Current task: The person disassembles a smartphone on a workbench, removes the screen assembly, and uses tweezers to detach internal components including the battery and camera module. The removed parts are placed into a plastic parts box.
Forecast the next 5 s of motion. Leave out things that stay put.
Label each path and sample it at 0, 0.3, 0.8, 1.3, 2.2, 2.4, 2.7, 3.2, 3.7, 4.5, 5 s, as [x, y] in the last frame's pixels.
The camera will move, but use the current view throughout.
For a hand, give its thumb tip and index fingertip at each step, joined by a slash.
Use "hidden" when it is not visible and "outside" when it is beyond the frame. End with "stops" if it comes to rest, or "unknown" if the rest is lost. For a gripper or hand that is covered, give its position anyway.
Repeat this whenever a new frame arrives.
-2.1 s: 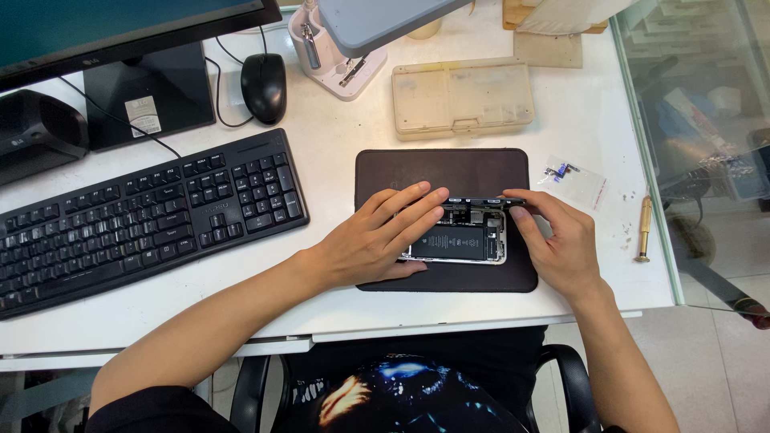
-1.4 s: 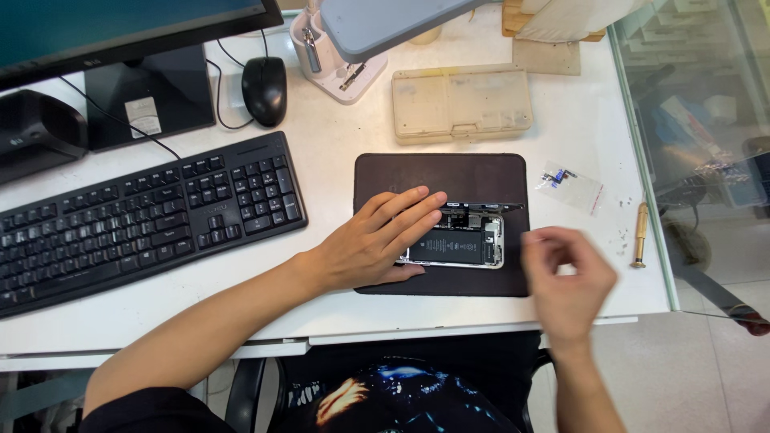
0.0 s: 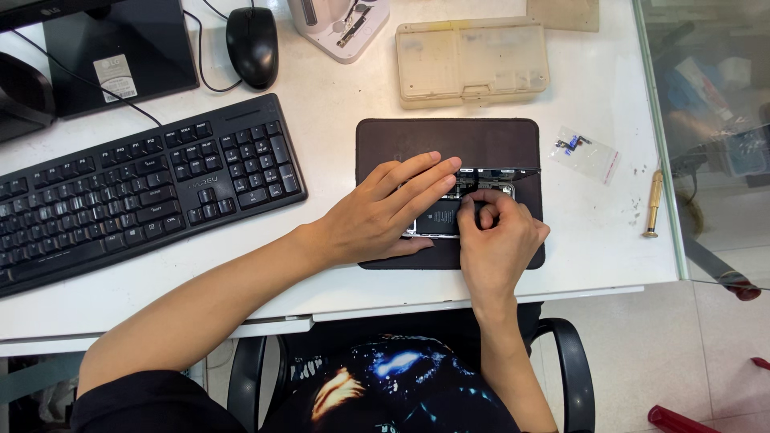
right hand: [464, 198]/[466, 202] [464, 199]/[466, 201] [462, 204]/[464, 204] [461, 203]/[468, 206] [460, 206]/[468, 209] [460, 205]/[469, 210] [461, 206]/[469, 208] [461, 206]/[469, 211] [469, 210]/[470, 207] [469, 212]/[470, 209] [476, 210]/[479, 209]

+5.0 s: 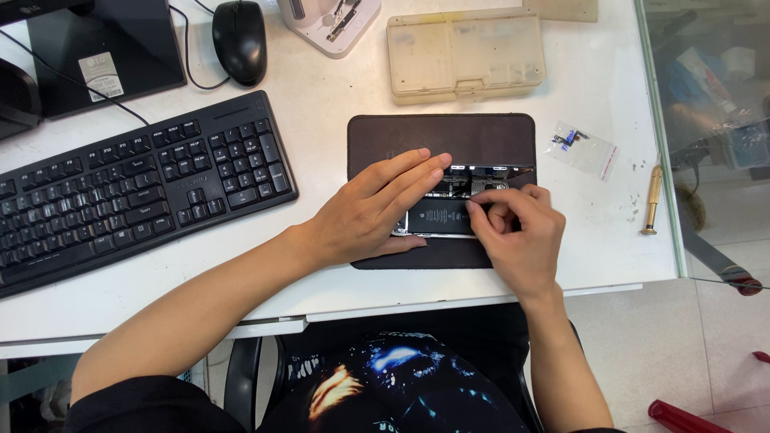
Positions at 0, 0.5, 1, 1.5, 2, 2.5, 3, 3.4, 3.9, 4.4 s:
right hand: [470, 205]/[473, 204] [458, 205]/[461, 195] [453, 201]/[458, 195] [451, 196]/[459, 195] [452, 196]/[458, 209] [459, 202]/[472, 185] [448, 192]/[456, 184] [448, 191]/[458, 183] [447, 190]/[454, 201] [448, 190]/[454, 199]

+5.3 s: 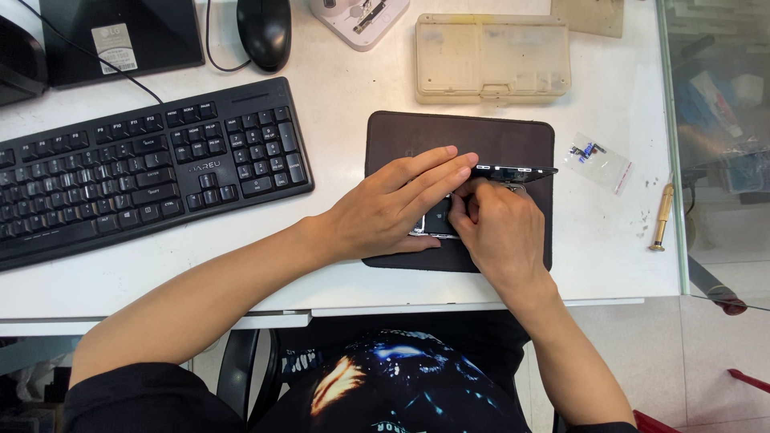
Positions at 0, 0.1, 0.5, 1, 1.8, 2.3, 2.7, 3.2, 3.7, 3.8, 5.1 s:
phone screen assembly with blue backing: [487, 171] [487, 171] [487, 170] [489, 173] [489, 172] [483, 163] [342, 121] [183, 138] [200, 146] stops
left hand: [433, 248]/[468, 173] [432, 249]/[466, 172] [433, 249]/[467, 173] [433, 250]/[467, 173] [442, 247]/[465, 164] [433, 200]/[467, 140] [323, 175]/[322, 78] [187, 184]/[127, 111] [314, 219]/[294, 145] [369, 247]/[365, 173] [443, 258]/[438, 181]
right hand: [454, 199]/[466, 203] [453, 199]/[467, 203] [452, 199]/[466, 201] [462, 200]/[469, 195] [523, 182]/[522, 167] [518, 177]/[516, 162] [491, 175]/[486, 138] [491, 258]/[502, 184] [510, 243]/[513, 188] [512, 223]/[516, 185] [484, 198]/[490, 196]

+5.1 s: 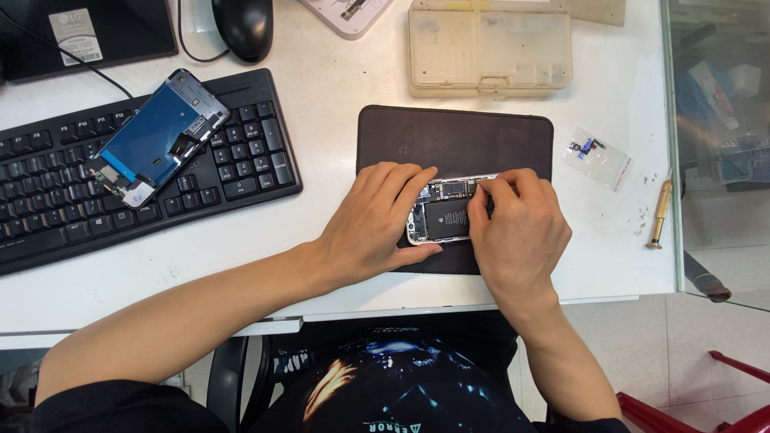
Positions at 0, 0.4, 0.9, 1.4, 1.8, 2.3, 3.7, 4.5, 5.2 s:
right hand: [479, 191]/[486, 189] [489, 196]/[491, 202] [481, 192]/[487, 199] [475, 197]/[486, 176] [482, 192]/[484, 183] [489, 193]/[491, 172] [448, 204]/[446, 193] stops

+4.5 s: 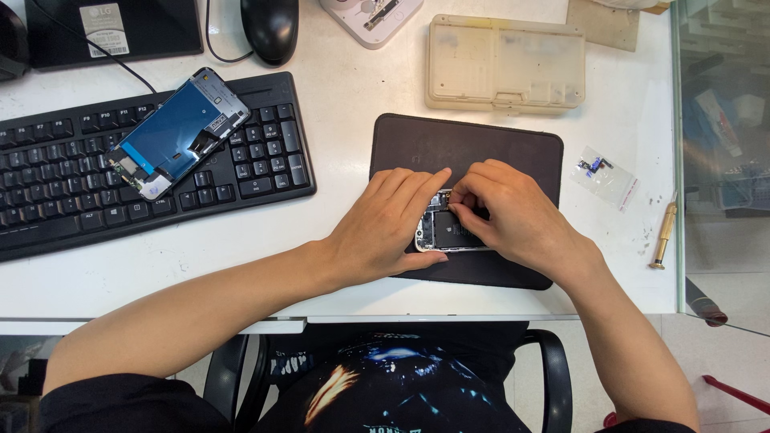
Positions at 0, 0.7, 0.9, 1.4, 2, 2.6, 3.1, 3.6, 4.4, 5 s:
opened smartphone body with battery: [472, 220] [472, 220] [472, 219] [472, 218] [472, 218] [472, 219] [470, 221] [469, 220] [490, 226] [494, 229]
left hand: [444, 263]/[445, 174] [445, 262]/[446, 173] [445, 262]/[446, 173] [444, 262]/[446, 172] [444, 261]/[446, 172] [442, 260]/[446, 171] [437, 262]/[443, 173] [429, 256]/[445, 175] [453, 266]/[470, 195] [473, 268]/[498, 197]
right hand: [457, 212]/[461, 203] [457, 212]/[460, 202] [457, 211]/[462, 200] [458, 204]/[458, 193] [456, 204]/[459, 194] [457, 200]/[461, 191] [519, 202]/[520, 192] [625, 180]/[631, 171] [629, 230]/[651, 190] [567, 240]/[569, 220]

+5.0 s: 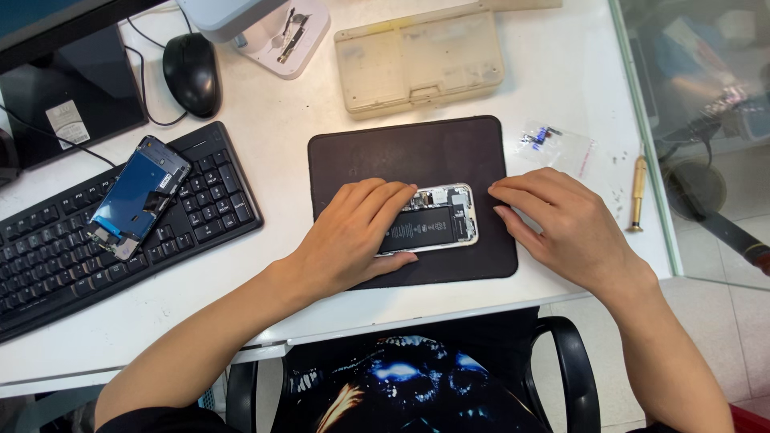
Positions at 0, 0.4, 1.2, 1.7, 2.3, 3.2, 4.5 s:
opened smartphone body with battery: [419, 220] [419, 217] [414, 217] [395, 202] [390, 208] stops
left hand: [409, 261]/[410, 189] [409, 261]/[420, 194] [405, 254]/[425, 201] [407, 242]/[405, 164] [401, 249]/[411, 196] [402, 255]/[417, 200] [397, 254]/[417, 202]
right hand: [500, 215]/[495, 194] [485, 210]/[479, 190] [447, 240]/[444, 180] [429, 191]/[425, 168] [367, 48]/[372, 44] outside [419, 102]/[409, 96]

